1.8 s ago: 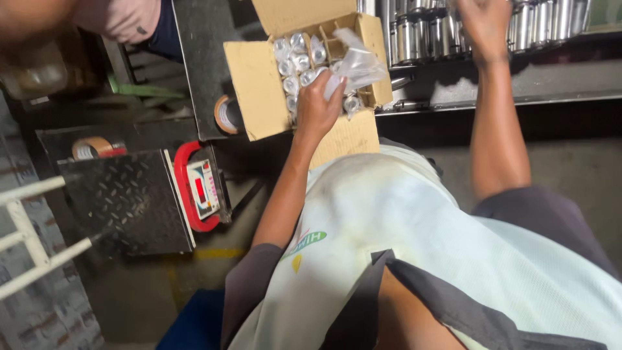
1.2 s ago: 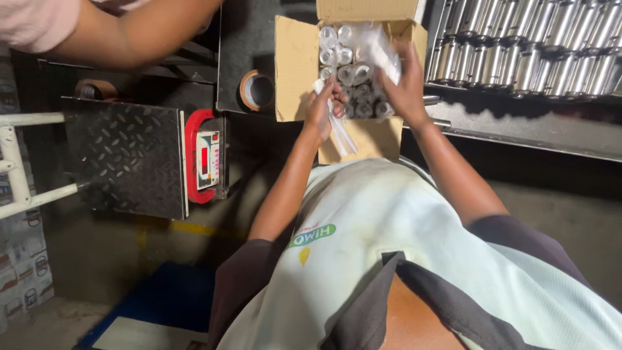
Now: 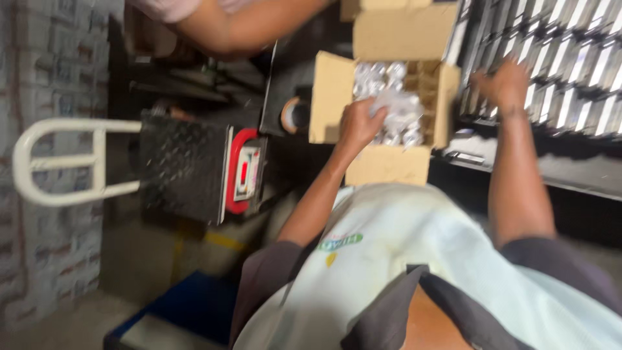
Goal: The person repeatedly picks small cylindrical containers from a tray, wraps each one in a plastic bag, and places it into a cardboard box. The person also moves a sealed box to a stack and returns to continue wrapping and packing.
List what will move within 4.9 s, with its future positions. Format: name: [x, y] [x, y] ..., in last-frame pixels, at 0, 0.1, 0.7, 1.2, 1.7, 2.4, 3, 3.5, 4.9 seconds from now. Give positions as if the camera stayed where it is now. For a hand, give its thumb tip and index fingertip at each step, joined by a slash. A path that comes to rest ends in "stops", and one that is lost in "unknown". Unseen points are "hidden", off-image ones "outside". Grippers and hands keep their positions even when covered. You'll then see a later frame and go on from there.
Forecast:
thin bundle of plastic bags: [379, 105] [383, 110] [390, 140] [363, 140] [381, 126] hidden hidden hidden hidden
steel cylinder: hidden hidden [408, 129] [414, 74] stops
steel cylinder: hidden hidden hidden hidden hidden hidden [488, 66] [412, 135] [417, 84]
clear plastic bag: [400, 109] [402, 108] [406, 132] [414, 74] stops
clear plastic bag: hidden hidden hidden hidden [405, 130] [403, 127] [410, 101] [412, 143] [432, 86]
left hand: [390, 108]/[383, 106] [393, 113]/[387, 107] [401, 123]/[410, 120] [375, 125]/[375, 123] [391, 119]/[389, 128] [391, 110]/[385, 122] [402, 112]/[389, 121] [403, 118]/[412, 124] [372, 126]/[375, 103]
right hand: [463, 71]/[489, 57] [482, 56]/[523, 44] [421, 120]/[419, 113] [420, 79]/[430, 48] [423, 131]/[428, 117] [407, 110]/[412, 84] [501, 62]/[497, 87] [422, 130]/[422, 117] [425, 141]/[432, 143]

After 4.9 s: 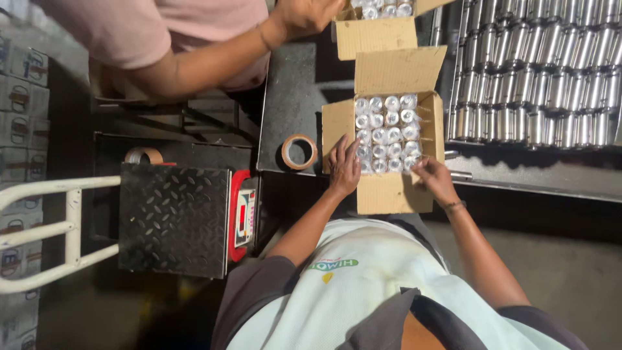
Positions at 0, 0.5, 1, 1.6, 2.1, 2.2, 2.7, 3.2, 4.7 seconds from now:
left hand: [359, 156]/[360, 135] [332, 202]/[332, 196] [293, 276]/[293, 270] [118, 273]/[116, 268] [113, 187]/[114, 181] [134, 165]/[136, 162] [180, 83]/[171, 73] [195, 94]/[181, 77] [263, 290]/[267, 288]
right hand: [409, 165]/[415, 167] [407, 137]/[415, 143] [415, 131]/[423, 131] [394, 194]/[410, 186] [264, 227]/[268, 213] [249, 231]/[268, 212] [286, 253]/[297, 232] [252, 261]/[280, 233] [271, 298]/[276, 277]

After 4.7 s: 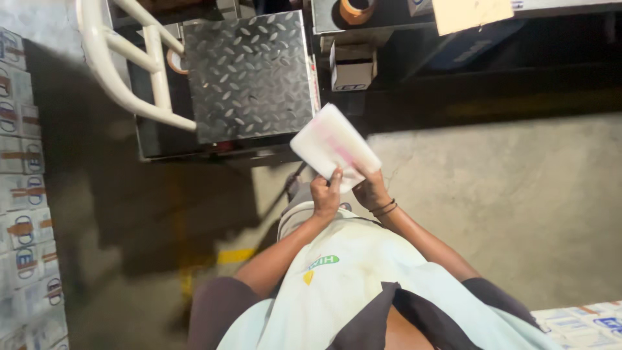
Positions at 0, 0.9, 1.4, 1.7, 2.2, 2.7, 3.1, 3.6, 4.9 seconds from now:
thick stack of plastic bags with pink stripe: [335, 148] [473, 60] [479, 41] [470, 12] [469, 21] outside outside [529, 14] outside
left hand: [339, 171]/[341, 172] [454, 52]/[459, 31] [449, 45]/[455, 33] [448, 26]/outside [437, 28]/[447, 12] outside outside outside outside
right hand: [356, 166]/[352, 151] [500, 58]/[483, 44] [498, 35]/[485, 25] [502, 15]/outside [491, 18]/[482, 8] [471, 21]/outside outside [464, 32]/[460, 34] outside

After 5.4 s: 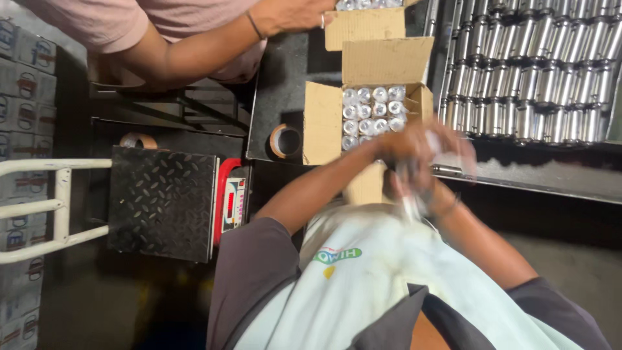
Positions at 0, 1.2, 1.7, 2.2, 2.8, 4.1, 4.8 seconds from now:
thick stack of plastic bags with pink stripe: [413, 180] [390, 146] [384, 159] [420, 154] [406, 157] [361, 177] [377, 169]
clear plastic bag: hidden hidden hidden hidden [464, 169] [413, 164] [426, 169]
left hand: [444, 156]/[460, 150] [397, 141]/[398, 134] [394, 146]/[394, 141] [422, 141]/[435, 135] [426, 151]/[422, 151] [373, 147]/[373, 156] [401, 162]/[395, 152]
right hand: [410, 160]/[411, 150] [397, 162]/[399, 167] [392, 176]/[402, 182] [423, 173]/[428, 168] [477, 162]/[472, 164] [414, 170]/[411, 160] [431, 168]/[426, 155]

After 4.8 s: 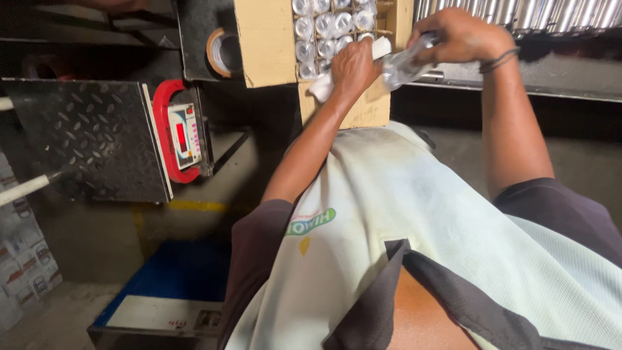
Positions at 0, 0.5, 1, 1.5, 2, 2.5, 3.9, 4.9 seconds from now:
thick stack of plastic bags with pink stripe: [348, 70] [323, 87] [374, 44] [367, 43] [387, 58] [323, 91] [360, 41] [350, 75]
steel cylinder: [410, 56] [372, 55] hidden hidden hidden hidden hidden hidden
steel cylinder: hidden hidden hidden [529, 9] [419, 52] [380, 45] hidden hidden
steel cylinder: hidden hidden hidden hidden hidden hidden outside [386, 80]
clear plastic bag: [404, 66] [372, 55] hidden hidden hidden hidden hidden hidden
clear plastic bag: hidden hidden [399, 59] [393, 40] [395, 28] [380, 45] hidden hidden
clear plastic bag: hidden hidden hidden hidden hidden hidden [389, 27] [381, 76]
left hand: [377, 59]/[369, 45] [333, 64]/[338, 59] [380, 52]/[378, 40] [383, 43]/[374, 34] [394, 59]/[397, 47] [333, 60]/[334, 65] [372, 44]/[367, 34] [366, 48]/[369, 52]
right hand: [410, 65]/[405, 47] [366, 64]/[369, 49] [395, 68]/[404, 44] [485, 24]/[519, 17] [414, 71]/[418, 63] [375, 61]/[375, 36] [483, 17]/[511, 8] [400, 64]/[384, 61]

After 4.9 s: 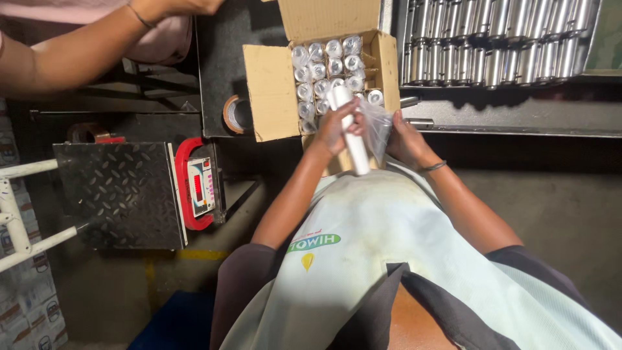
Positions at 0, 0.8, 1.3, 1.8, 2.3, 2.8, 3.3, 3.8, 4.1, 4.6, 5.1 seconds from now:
cardboard box with dividers: [336, 83] [336, 83] [336, 83] [336, 83] [336, 83] [336, 83] [336, 82] [334, 82] [327, 80] [315, 119] [318, 122]
thick stack of plastic bags with pink stripe: [349, 128] [328, 130] [366, 104] [342, 104] [341, 128] [308, 153] [297, 157] [308, 142] [325, 142] [263, 102] [296, 106]
steel cylinder: [382, 131] [371, 78] [371, 81] [371, 81] [371, 81] [371, 81] hidden hidden hidden hidden hidden
steel cylinder: hidden hidden hidden hidden [370, 133] [371, 60] hidden hidden hidden hidden hidden
clear plastic bag: [377, 128] [371, 78] [371, 81] [371, 81] [371, 81] [371, 81] hidden hidden hidden hidden hidden
clear plastic bag: hidden hidden [389, 111] [369, 92] [368, 131] [371, 60] hidden hidden hidden hidden hidden
left hand: [361, 106]/[365, 109] [335, 111]/[339, 104] [374, 107]/[365, 100] [358, 102]/[346, 104] [351, 103]/[355, 101] [317, 127]/[317, 129] [310, 138]/[304, 136] [317, 145]/[315, 131] [340, 103]/[337, 113] [292, 113]/[235, 80] [327, 92]/[326, 67]
right hand: [392, 118]/[378, 115] [354, 98]/[359, 80] [381, 121]/[382, 102] unknown

